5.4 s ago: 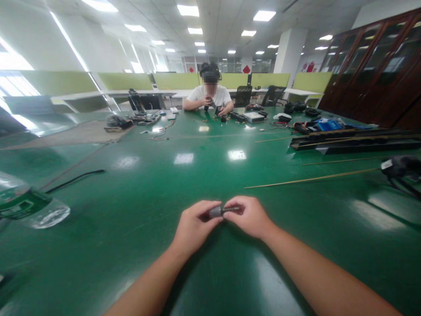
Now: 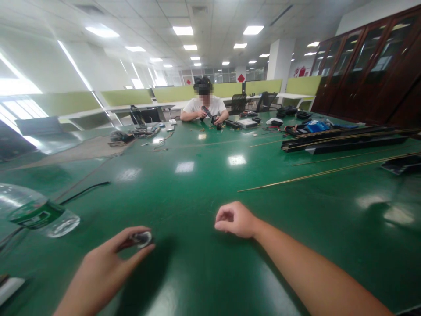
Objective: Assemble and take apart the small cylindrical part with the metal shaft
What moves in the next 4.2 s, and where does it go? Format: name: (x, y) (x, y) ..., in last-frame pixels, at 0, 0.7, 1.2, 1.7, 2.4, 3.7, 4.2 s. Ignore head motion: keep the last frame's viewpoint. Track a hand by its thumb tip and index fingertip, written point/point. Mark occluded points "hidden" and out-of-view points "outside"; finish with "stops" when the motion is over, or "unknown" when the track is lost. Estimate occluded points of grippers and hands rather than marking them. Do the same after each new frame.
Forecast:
small gray cylindrical part with metal shaft: (143, 239) (211, 216) (210, 214) (205, 215) (205, 218) (206, 222) (206, 221)
left hand: (155, 242)/(148, 234) (220, 225)/(218, 217) (216, 220)/(217, 212) (209, 219)/(206, 212) (210, 219)/(202, 217) (209, 223)/(207, 221) (207, 224)/(207, 220)

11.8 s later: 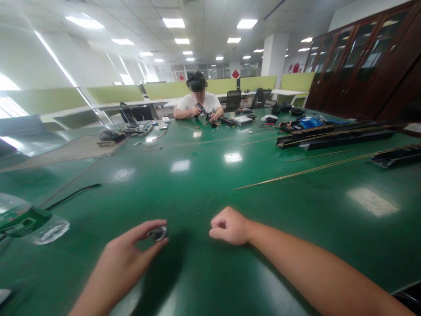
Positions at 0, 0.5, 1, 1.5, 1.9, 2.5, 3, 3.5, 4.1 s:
small gray cylindrical part with metal shaft: hidden (205, 214) (213, 223) (212, 225) (213, 219) (213, 222) stops
right hand: (211, 234)/(226, 235) (211, 241)/(222, 243) (217, 236)/(231, 235) (218, 242)/(228, 235) (218, 235)/(226, 229) (219, 230)/(223, 222) (220, 234)/(219, 218) (222, 228)/(221, 217) (224, 225)/(219, 220)

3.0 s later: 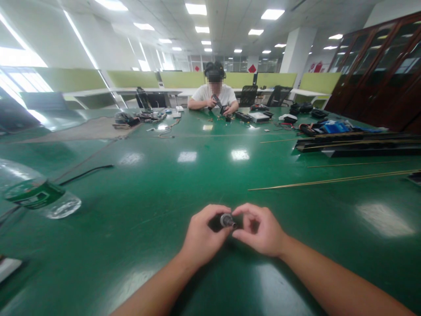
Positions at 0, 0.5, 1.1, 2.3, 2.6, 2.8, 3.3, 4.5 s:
right hand: (233, 236)/(233, 218) (236, 230)/(235, 217) (238, 227)/(232, 220) (237, 228)/(233, 224) (236, 226)/(233, 223) (237, 227)/(234, 224) (237, 226)/(234, 222) (238, 224)/(236, 221)

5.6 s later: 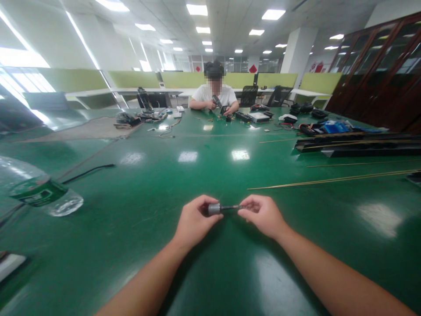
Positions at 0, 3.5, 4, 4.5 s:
right hand: (239, 212)/(240, 209) (231, 243)/(230, 236) (231, 243)/(231, 237) (231, 245)/(241, 241)

